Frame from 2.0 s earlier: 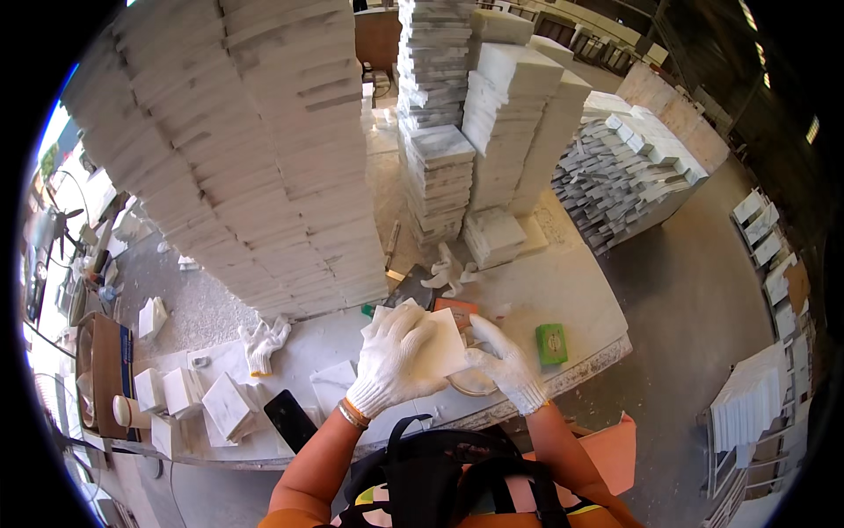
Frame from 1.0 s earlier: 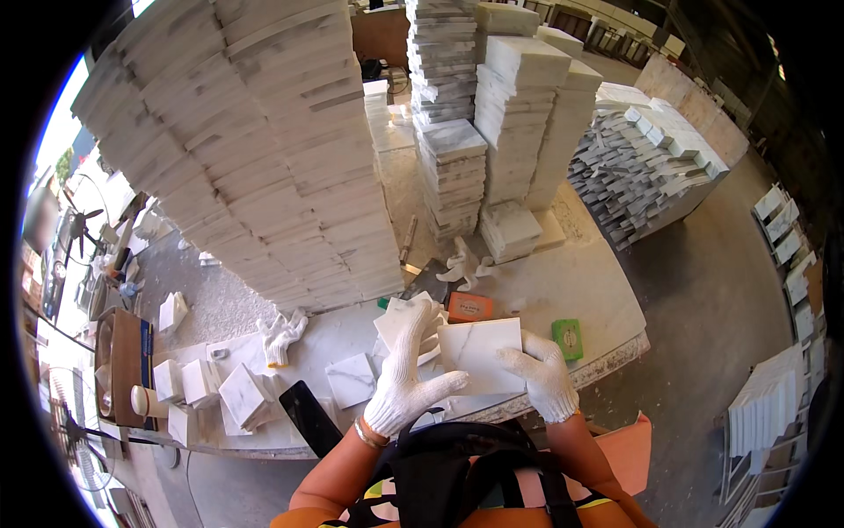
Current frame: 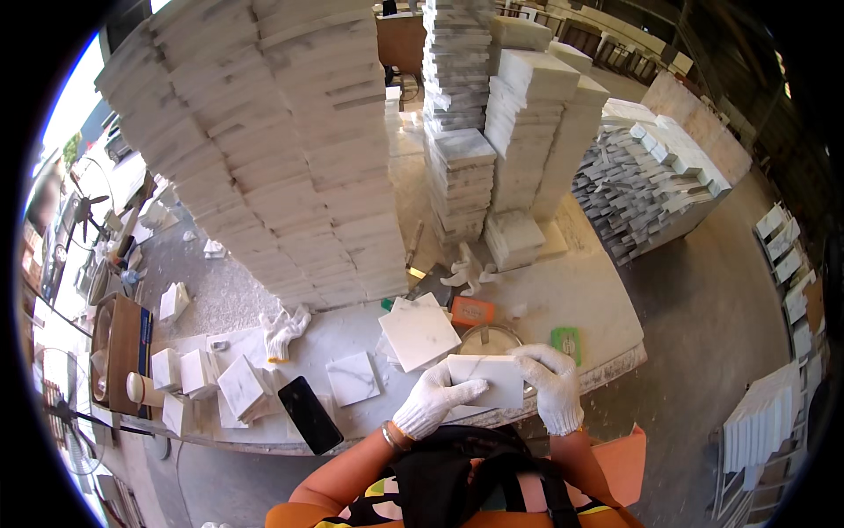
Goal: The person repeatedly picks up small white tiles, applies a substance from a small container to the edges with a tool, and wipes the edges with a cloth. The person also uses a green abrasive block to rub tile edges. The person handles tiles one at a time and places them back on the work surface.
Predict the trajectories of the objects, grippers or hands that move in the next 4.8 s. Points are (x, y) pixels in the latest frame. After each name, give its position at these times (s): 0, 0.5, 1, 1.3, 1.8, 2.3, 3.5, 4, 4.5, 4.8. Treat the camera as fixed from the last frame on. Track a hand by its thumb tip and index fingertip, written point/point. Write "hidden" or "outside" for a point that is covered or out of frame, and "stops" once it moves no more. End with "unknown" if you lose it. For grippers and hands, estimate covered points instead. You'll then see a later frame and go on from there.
white square marble tile: (485, 381) (483, 384) (479, 382) (472, 381) (480, 387) (478, 386) stops
flat metal scraper blade: (520, 383) (520, 383) (520, 383) (520, 383) (518, 380) (517, 381) (513, 357) stops
left hand: (482, 383)/(486, 364) (480, 386)/(486, 371) (477, 381)/(480, 367) (467, 381)/(472, 364) (471, 384)/(475, 370) (470, 383)/(474, 371) (462, 383)/(469, 377) stops
right hand: (519, 361)/(513, 357) (519, 365)/(514, 362) (521, 358)/(512, 358) (539, 350)/(533, 347) (519, 382)/(527, 375) (510, 384)/(512, 377) (519, 360)/(517, 356) (538, 366)/(532, 360) stops

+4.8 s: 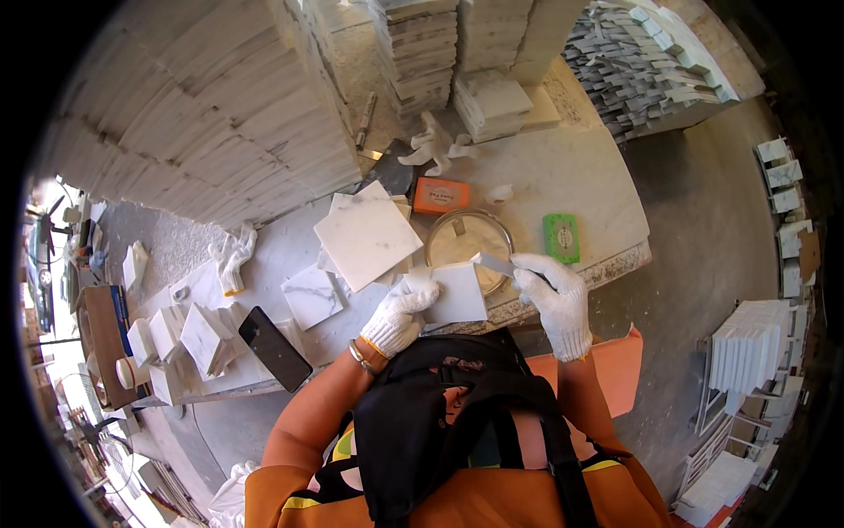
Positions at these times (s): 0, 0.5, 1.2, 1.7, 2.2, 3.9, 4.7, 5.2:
flat metal scraper blade: (497, 264) (495, 264) (497, 256) (490, 252) (495, 257) (503, 260) (505, 279) (505, 279)
right hand: (522, 275)/(518, 260) (520, 278)/(518, 262) (519, 266)/(516, 254) (496, 255)/(493, 247) (514, 265)/(508, 253) (513, 265)/(513, 253) (529, 224)/(544, 200) (499, 203)/(504, 187)

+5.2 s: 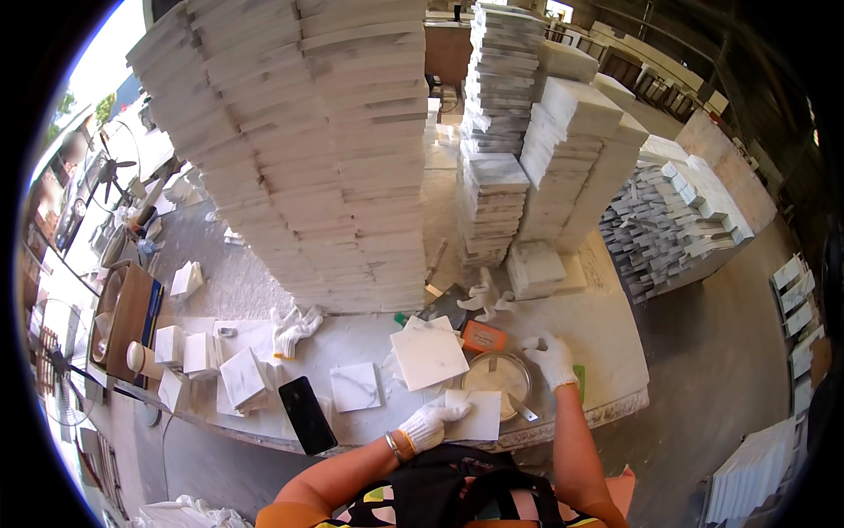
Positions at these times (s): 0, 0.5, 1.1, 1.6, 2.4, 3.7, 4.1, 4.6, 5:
small white glue bottle: (531, 343) (537, 341) (548, 390) (545, 397) (539, 403) (532, 406) stops
right hand: (526, 351)/(532, 339) (531, 347)/(534, 340) (542, 404)/(545, 388) (541, 411)/(543, 396) (536, 416)/(537, 400) (529, 417)/(532, 402) stops

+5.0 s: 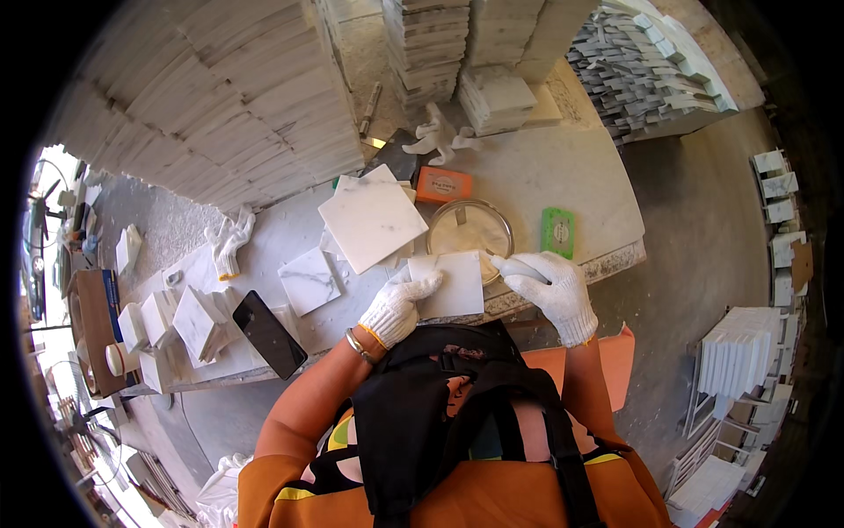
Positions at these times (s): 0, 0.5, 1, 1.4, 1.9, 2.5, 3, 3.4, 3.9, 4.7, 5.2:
flat metal scraper blade: (508, 267) (508, 267) (508, 267) (508, 267) (508, 267) (509, 249) (499, 247) (500, 244) (497, 247) (500, 252) (502, 265)
small white glue bottle: (516, 268) (516, 269) (536, 238) (533, 200) (513, 197) stops
right hand: (515, 281)/(512, 259) (514, 280)/(514, 260) (532, 251)/(535, 237) (527, 210)/(530, 202) (524, 212)/(526, 199) (513, 258)/(516, 251) (510, 254)/(505, 247) (523, 257)/(516, 246) (521, 262)/(516, 250) (514, 259)/(513, 248) (510, 209)/(523, 189)

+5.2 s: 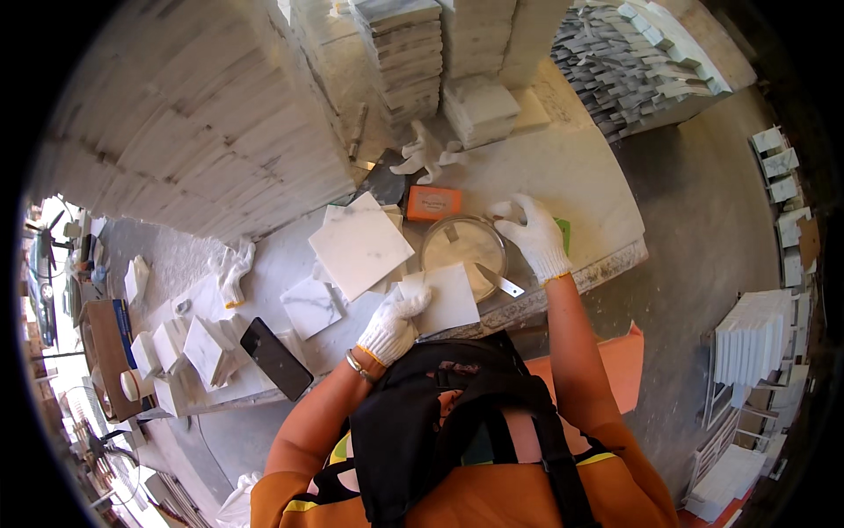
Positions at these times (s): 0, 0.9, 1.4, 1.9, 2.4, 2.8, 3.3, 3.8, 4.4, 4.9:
white square marble tile: (442, 298) (443, 300) (444, 300) (444, 300) (444, 300) (445, 300) (446, 296) (448, 295) (459, 284) (456, 280)
small white glue bottle: (502, 209) (507, 272) (507, 274) (507, 274) (507, 271) (519, 244) (504, 201) (492, 205) stops
right hand: (503, 220)/(516, 199) (511, 286)/(508, 265) (511, 286)/(507, 267) (510, 285)/(509, 266) (515, 282)/(511, 263) (522, 256)/(521, 242) (497, 211)/(504, 201) (524, 239)/(528, 225) (531, 276)/(534, 265) (522, 278)/(527, 268)

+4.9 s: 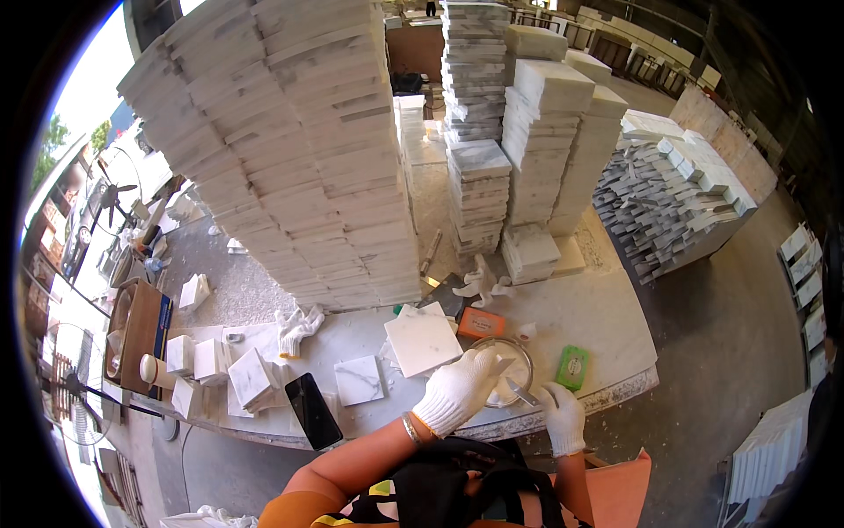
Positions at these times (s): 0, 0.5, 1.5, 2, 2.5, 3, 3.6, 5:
white square marble tile: (488, 383) (484, 388) (471, 394) (479, 390) (438, 351) stops
flat metal scraper blade: (524, 393) (519, 392) (521, 379) (525, 374) (516, 391) (529, 374) (473, 346) (469, 344)
left hand: (493, 376)/(498, 356) (479, 383)/(478, 370) (472, 393)/(468, 377) (479, 398)/(475, 373) (441, 333)/(443, 317) (443, 342)/(443, 305) (450, 387)/(448, 323) (448, 382)/(447, 322)
right hand: (541, 393)/(547, 387) (521, 394)/(525, 386) (536, 389)/(534, 381) (541, 385)/(542, 377) (527, 402)/(527, 387) (539, 389)/(539, 380) (498, 355)/(490, 341) (494, 360)/(486, 345)

